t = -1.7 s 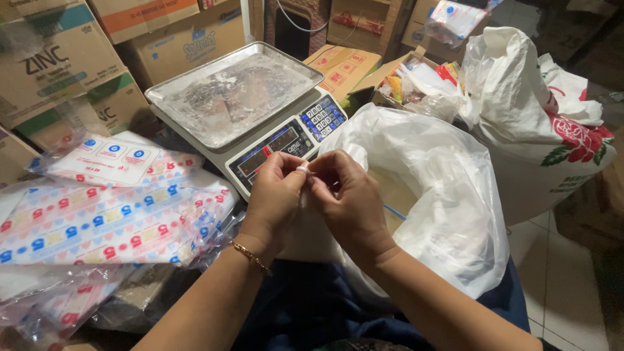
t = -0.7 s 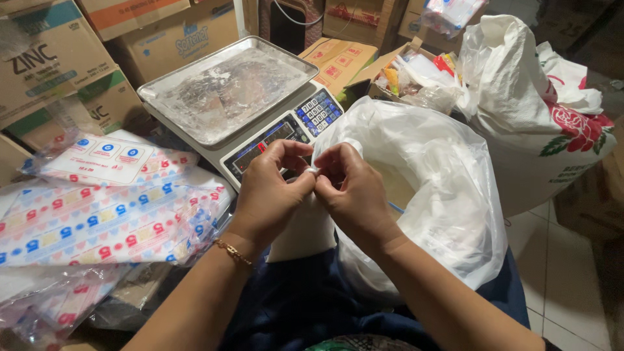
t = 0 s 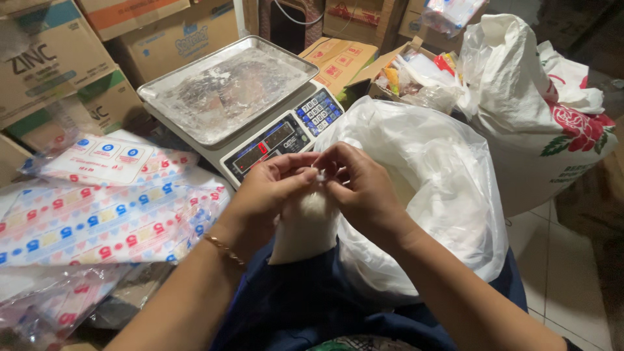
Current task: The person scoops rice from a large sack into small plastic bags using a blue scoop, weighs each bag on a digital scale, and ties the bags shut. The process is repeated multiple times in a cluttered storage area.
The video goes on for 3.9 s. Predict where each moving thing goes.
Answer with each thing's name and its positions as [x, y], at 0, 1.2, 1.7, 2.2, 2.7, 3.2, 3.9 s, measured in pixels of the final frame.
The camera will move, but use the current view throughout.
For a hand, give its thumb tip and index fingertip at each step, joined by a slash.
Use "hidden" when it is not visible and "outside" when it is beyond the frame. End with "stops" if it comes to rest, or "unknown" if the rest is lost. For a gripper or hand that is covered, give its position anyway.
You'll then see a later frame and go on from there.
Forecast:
left hand: [312, 172]/[320, 159] [314, 176]/[320, 186] [320, 187]/[314, 177] [326, 189]/[316, 175] [311, 189]/[305, 180] [325, 187]/[314, 171] [322, 186]/[313, 176]
right hand: [327, 178]/[322, 165] [324, 163]/[327, 165] [317, 166]/[317, 181] [331, 164]/[333, 179] [319, 167]/[318, 180] [327, 160]/[322, 169] [332, 160]/[339, 172]

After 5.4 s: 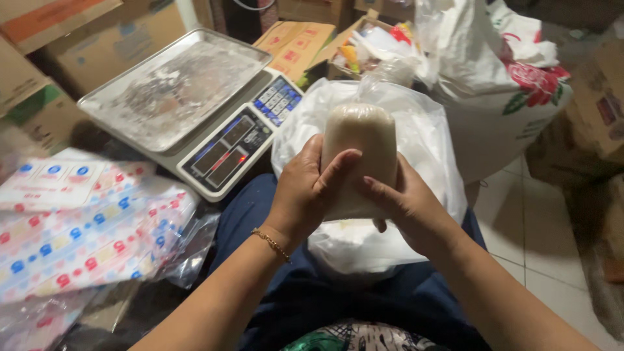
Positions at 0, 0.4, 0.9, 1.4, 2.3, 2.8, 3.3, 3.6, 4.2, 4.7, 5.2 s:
knotted small plastic bag of rice: [360, 158] [475, 164] [531, 197] [532, 222] [463, 252] [485, 230] hidden hidden hidden hidden hidden
left hand: [354, 154]/[343, 149] [410, 146]/[404, 156] [462, 178]/[465, 188] [466, 189]/[468, 196] [462, 192]/[465, 198] [461, 191]/[468, 195] [426, 163]/[435, 166] [387, 164]/[393, 165] [272, 174]/[274, 165] [108, 220]/[112, 206] [87, 235]/[86, 221]
right hand: [364, 180]/[360, 157] [457, 181]/[432, 160] [538, 214]/[492, 206] [535, 235]/[514, 241] [470, 274]/[464, 271] [483, 194]/[484, 188] [446, 148]/[437, 141] [400, 156]/[389, 153] [341, 167]/[329, 165] [260, 194]/[245, 189] [179, 244]/[151, 231]

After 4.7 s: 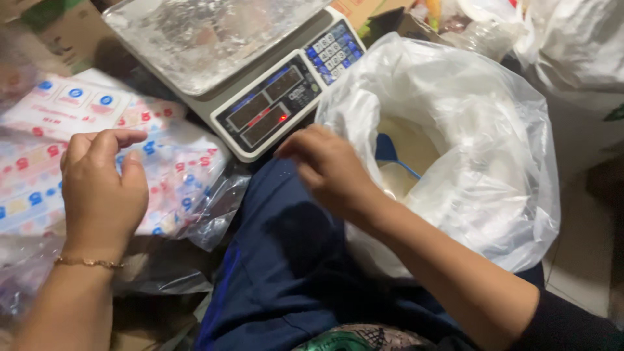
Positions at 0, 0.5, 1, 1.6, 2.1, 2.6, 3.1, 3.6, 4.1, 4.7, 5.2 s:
open small clear plastic bag for rice: hidden hidden hidden hidden [192, 167] [268, 134] [284, 158] [242, 150] [132, 120] [201, 180] [303, 142]
spare empty clear plastic bag: hidden hidden hidden hidden hidden hidden hidden [56, 96] outside outside hidden
left hand: [135, 158]/[141, 144] [113, 169]/[113, 154] [111, 170]/[111, 152] [112, 165]/[113, 152] [120, 171]/[121, 159] [269, 162]/[242, 96] [284, 117]/[276, 127] [56, 98]/[73, 101] outside [219, 133]/[215, 149] [309, 68]/[294, 70]
right hand: [303, 162]/[286, 153] [207, 198]/[180, 178] [196, 209]/[188, 205] [201, 195]/[174, 180] [200, 177]/[205, 168] [305, 88]/[309, 95] [355, 84]/[331, 93] [267, 137]/[264, 146] [188, 106]/[180, 106] [269, 77]/[251, 50] [372, 105]/[387, 112]

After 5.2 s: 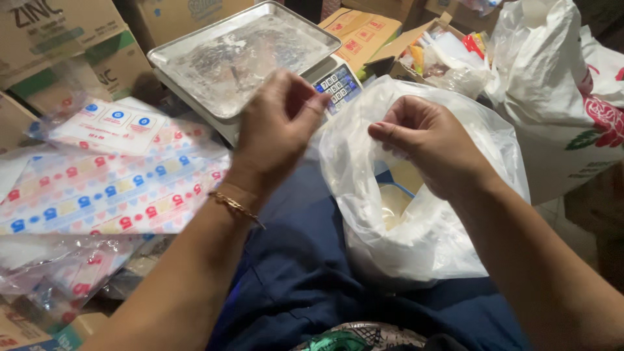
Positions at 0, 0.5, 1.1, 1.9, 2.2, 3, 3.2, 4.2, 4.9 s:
open small clear plastic bag for rice: [317, 156] [368, 162] [374, 150] [327, 175] [334, 182] [327, 179] [329, 178] [326, 173] [356, 160]
clear plastic scoop: [393, 200] [393, 200] [393, 200] [382, 199] [396, 202] [390, 186] [391, 194] [379, 200] [404, 173]
left hand: [324, 96]/[311, 98] [356, 129]/[354, 105] [352, 153]/[376, 134] [329, 186]/[348, 171] [325, 190]/[344, 175] [322, 192]/[340, 176] [318, 194]/[336, 178] [317, 191]/[332, 180] [336, 137]/[362, 128]
right hand: [373, 127]/[386, 133] [409, 130]/[417, 125] [414, 120]/[395, 119] [368, 222]/[371, 197] [400, 184]/[389, 178] [391, 190]/[406, 165] [390, 188]/[392, 170] [366, 217]/[374, 183] [406, 189]/[412, 175]

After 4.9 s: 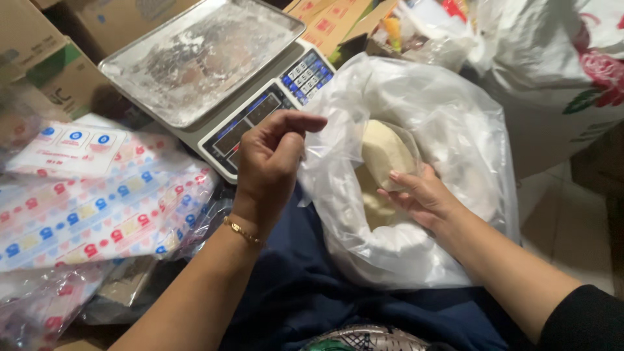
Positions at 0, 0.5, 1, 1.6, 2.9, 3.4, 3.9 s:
open small clear plastic bag for rice: [322, 156] [386, 170] [386, 176] [381, 189] [364, 173] [371, 173] [377, 168]
clear plastic scoop: [390, 156] [407, 130] [441, 133] [428, 148] [405, 130] hidden hidden
left hand: [298, 134]/[323, 121] [358, 122]/[390, 118] [376, 149]/[380, 139] [379, 141]/[380, 129] [349, 137]/[360, 134] [357, 123]/[369, 121] [348, 112]/[355, 119]
right hand: [391, 174]/[399, 157] [414, 155]/[425, 132] [468, 164]/[469, 131] [447, 160]/[467, 119] [415, 149]/[424, 94] [396, 177]/[389, 170] [404, 127]/[417, 138]

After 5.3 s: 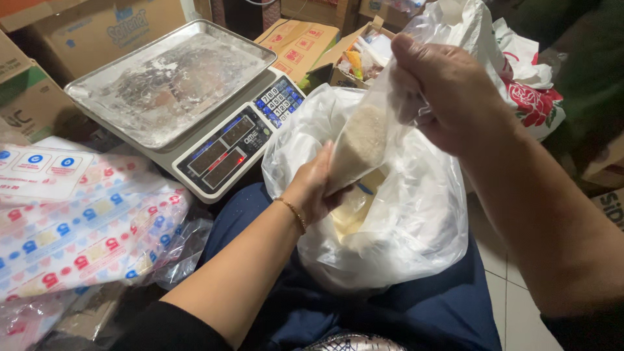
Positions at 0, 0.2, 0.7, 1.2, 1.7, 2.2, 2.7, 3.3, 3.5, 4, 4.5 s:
open small clear plastic bag for rice: [365, 137] [375, 141] [354, 168] [259, 102] [192, 86] [164, 80] [179, 86] [170, 90] stops
left hand: [327, 149]/[346, 164] [332, 161]/[338, 170] [336, 143]/[370, 152] [270, 146]/[252, 97] [197, 117]/[170, 75] [169, 97]/[160, 73] [156, 102]/[142, 65] [319, 196]/[312, 168] [325, 202]/[315, 176] [308, 198]/[311, 178] [315, 200]/[315, 177]
right hand: [409, 35]/[415, 83] [421, 40]/[433, 83] [398, 67]/[394, 110] [311, 4]/[296, 37] [248, 22]/[242, 42] [201, 41]/[205, 56] [276, 44]/[265, 70] [338, 181]/[345, 170] [326, 187]/[341, 170] [330, 206]/[330, 205] [345, 200]/[354, 197]

